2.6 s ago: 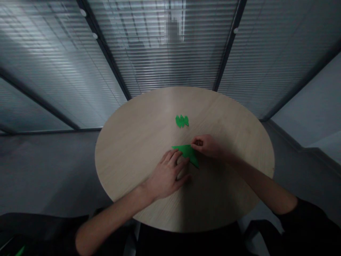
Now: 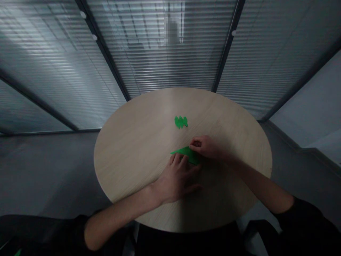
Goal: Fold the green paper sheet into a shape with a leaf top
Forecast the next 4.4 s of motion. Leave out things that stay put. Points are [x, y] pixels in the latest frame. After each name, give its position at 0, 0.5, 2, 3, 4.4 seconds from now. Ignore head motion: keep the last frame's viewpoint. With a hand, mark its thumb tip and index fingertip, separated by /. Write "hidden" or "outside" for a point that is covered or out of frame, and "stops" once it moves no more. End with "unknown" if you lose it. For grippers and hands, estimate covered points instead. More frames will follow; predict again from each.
left hand: [200, 187]/[202, 168] [198, 184]/[193, 163] [193, 179]/[185, 161] [200, 178]/[192, 160] [204, 190]/[205, 168]

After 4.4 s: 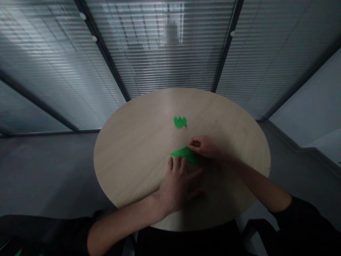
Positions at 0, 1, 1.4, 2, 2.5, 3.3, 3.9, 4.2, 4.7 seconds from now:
green paper sheet: [188, 155] [188, 155] [189, 154] [190, 149] [192, 148] [191, 146] [190, 146] [189, 153] [189, 153]
left hand: [203, 189]/[204, 168] [184, 150]/[181, 156] [184, 151]/[183, 156] [183, 150]/[180, 156] [183, 147]/[177, 157] [178, 144]/[176, 153] [180, 146]/[178, 150] [185, 149]/[183, 154] [184, 148]/[181, 154]
right hand: [189, 147]/[190, 149] [191, 138]/[196, 149] [186, 148]/[189, 150] [191, 141]/[196, 145] [193, 139]/[199, 144] [192, 137]/[196, 143] [190, 141]/[195, 146] [187, 149]/[193, 151] [188, 148]/[193, 151]

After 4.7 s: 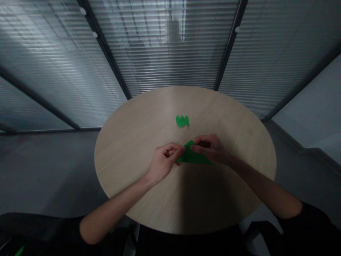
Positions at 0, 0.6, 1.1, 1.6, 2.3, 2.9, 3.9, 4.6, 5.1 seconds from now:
green paper sheet: [191, 154] [186, 146] [185, 143] [184, 143] [189, 149] [196, 144] stops
left hand: [186, 149]/[184, 155] [183, 145]/[181, 143] [186, 150]/[183, 154] [184, 148]/[181, 153] [189, 154]/[185, 157] [184, 147]/[185, 152] stops
right hand: [190, 149]/[195, 152] [188, 149]/[193, 151] [188, 153]/[189, 154] [189, 154]/[192, 155] [191, 146]/[191, 145] [197, 140]/[200, 143] [194, 141]/[197, 144] stops

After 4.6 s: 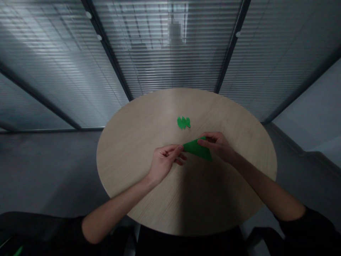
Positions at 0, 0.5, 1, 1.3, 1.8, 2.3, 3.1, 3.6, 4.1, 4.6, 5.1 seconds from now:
green paper sheet: [198, 148] [197, 148] [197, 148] [197, 147] [197, 147] [194, 144] [192, 147] [188, 145] [187, 149] [188, 158] [187, 143]
left hand: [185, 146]/[186, 152] [185, 149]/[187, 152] [186, 148]/[187, 153] [183, 145]/[186, 152] [184, 146]/[186, 151] [178, 143]/[171, 137] [189, 153]/[180, 153] [179, 144]/[176, 143] [179, 143]/[179, 146] [187, 151]/[183, 137] [187, 152]/[182, 148]
right hand: [196, 141]/[198, 145] [196, 141]/[198, 145] [196, 141]/[198, 145] [196, 141]/[198, 145] [196, 140]/[199, 144] [194, 139]/[201, 144] [196, 137]/[199, 139] [196, 139]/[194, 138] [198, 146]/[195, 141] [189, 157]/[185, 154] [190, 148]/[190, 143]

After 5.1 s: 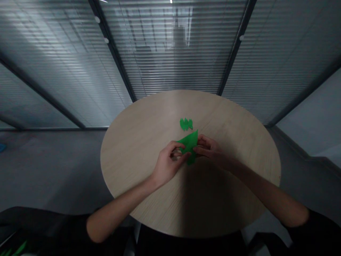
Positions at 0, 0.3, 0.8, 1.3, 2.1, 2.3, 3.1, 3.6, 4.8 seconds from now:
green paper sheet: [190, 144] [188, 149] [186, 144] [187, 144] [189, 152] [190, 153] [193, 156] stops
left hand: [190, 154]/[185, 150] [186, 150]/[185, 151] [190, 154]/[187, 148] [187, 153]/[186, 154] [190, 153]/[187, 147] [190, 152]/[190, 153] [190, 153]/[194, 148] stops
right hand: [193, 150]/[193, 144] [194, 150]/[193, 134] [197, 143]/[197, 145] [195, 148]/[197, 153] [191, 152]/[192, 153] [192, 152]/[192, 153] [192, 150]/[193, 152] [193, 150]/[194, 153] [194, 148]/[195, 150]

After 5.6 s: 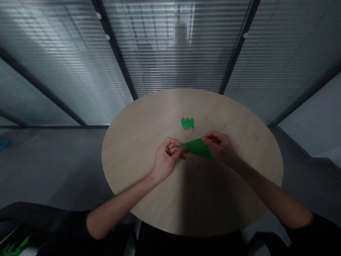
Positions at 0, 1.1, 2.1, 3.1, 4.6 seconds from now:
left hand: [188, 148]/[180, 148] [185, 144]/[187, 146] [186, 143]/[188, 146] [188, 146]/[188, 148] [185, 142]/[184, 145]

